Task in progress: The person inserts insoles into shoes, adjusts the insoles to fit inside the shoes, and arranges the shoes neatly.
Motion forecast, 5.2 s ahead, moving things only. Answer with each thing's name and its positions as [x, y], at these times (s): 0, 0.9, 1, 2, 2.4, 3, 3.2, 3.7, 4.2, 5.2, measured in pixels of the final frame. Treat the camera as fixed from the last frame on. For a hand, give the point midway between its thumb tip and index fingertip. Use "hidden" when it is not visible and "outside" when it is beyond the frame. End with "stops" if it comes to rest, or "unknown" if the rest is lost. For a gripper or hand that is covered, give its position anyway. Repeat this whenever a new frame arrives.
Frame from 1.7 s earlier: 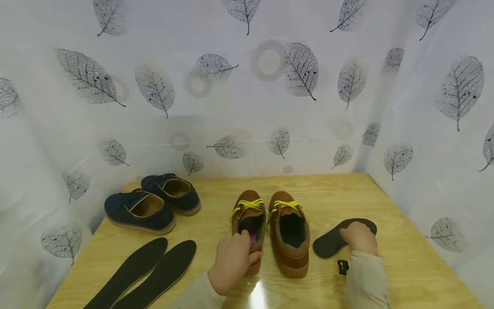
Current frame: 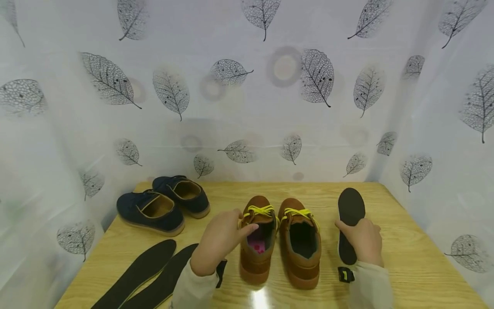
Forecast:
black insole: [350, 221] [297, 221] [298, 222] [287, 222] [285, 221] [287, 242] [285, 255] [284, 271] [270, 258] [265, 254]
left hand: [250, 226] [286, 225] [285, 224] [276, 222] [277, 218] [256, 218] stops
right hand: [347, 226] [305, 222] [303, 222] [286, 222] [285, 222] [284, 230] [281, 248] [277, 258] [266, 246] [258, 239]

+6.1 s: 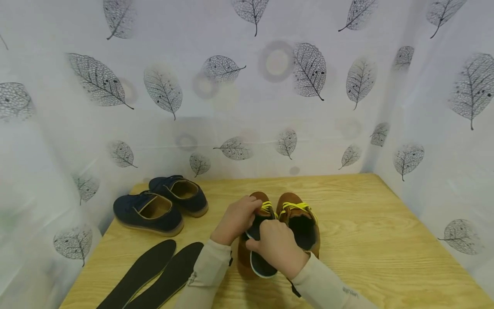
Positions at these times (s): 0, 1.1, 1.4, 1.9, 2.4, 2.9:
right hand: [256, 245] [252, 232] [253, 245] [254, 251] [252, 239] [247, 234]

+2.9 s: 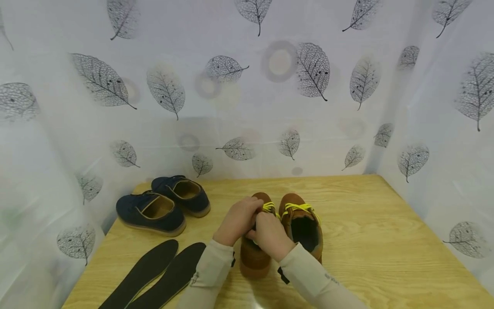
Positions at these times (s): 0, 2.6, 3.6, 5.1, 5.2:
brown shoe with yellow laces: [301, 233] [301, 233] [301, 236] [314, 232] [317, 231]

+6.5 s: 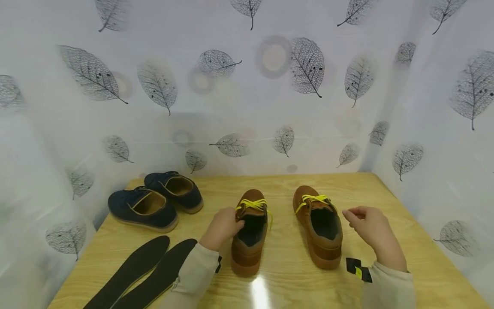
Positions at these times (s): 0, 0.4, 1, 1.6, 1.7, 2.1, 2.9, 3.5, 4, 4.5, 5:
brown shoe with yellow laces: [250, 233] [254, 231] [268, 227] [274, 226] stops
navy blue shoe: [176, 191] [176, 191] [176, 191] [176, 191] [176, 191] [176, 191] [176, 191] [176, 191] [176, 191] [185, 194] [197, 205]
left hand: [240, 224] [242, 222] [255, 219] [263, 219] [264, 219] [265, 219] [227, 209] [143, 194] [139, 194] [153, 199] [184, 211]
right hand: [346, 211] [351, 210] [352, 212] [351, 214] [351, 214] [348, 213] [269, 220] [194, 204] [187, 200] [196, 207] [204, 220]

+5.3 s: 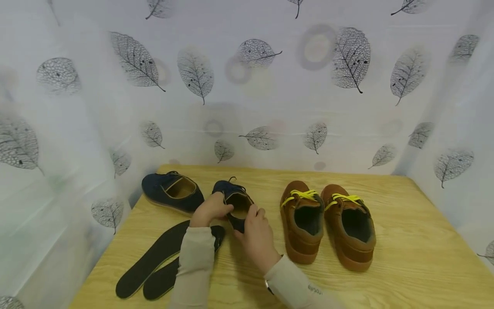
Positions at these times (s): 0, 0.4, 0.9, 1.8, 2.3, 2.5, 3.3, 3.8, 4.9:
navy blue shoe: [235, 204] [251, 210] [262, 211] [259, 213] [262, 215] [262, 215] [266, 217] [270, 221] [270, 221]
black insole: [174, 269] [174, 269] [174, 269] [174, 269] [192, 262] [194, 262] [212, 254] [266, 216] [301, 195]
left hand: [229, 206] [242, 207] [250, 204] [218, 202] [199, 249] [203, 250] [222, 237] [248, 191] [264, 188]
right hand: [243, 223] [253, 235] [259, 239] [258, 240] [261, 241] [261, 241] [261, 240] [251, 233] [285, 204]

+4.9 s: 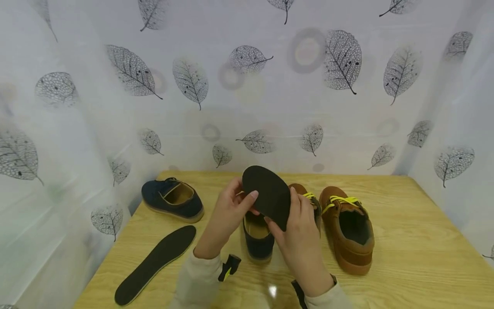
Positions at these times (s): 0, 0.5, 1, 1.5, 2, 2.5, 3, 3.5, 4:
navy blue shoe: [257, 228] [257, 228] [255, 219] [257, 215] stops
black insole: [272, 197] [287, 203] [275, 257] [257, 245] [252, 236] [253, 235] [254, 228] [254, 224] hidden
left hand: [256, 191] [262, 199] [255, 205] [260, 205] stops
right hand: [278, 206] [289, 204] [274, 244] [259, 234] [256, 225] [253, 224] [245, 250] [249, 247] [252, 231]

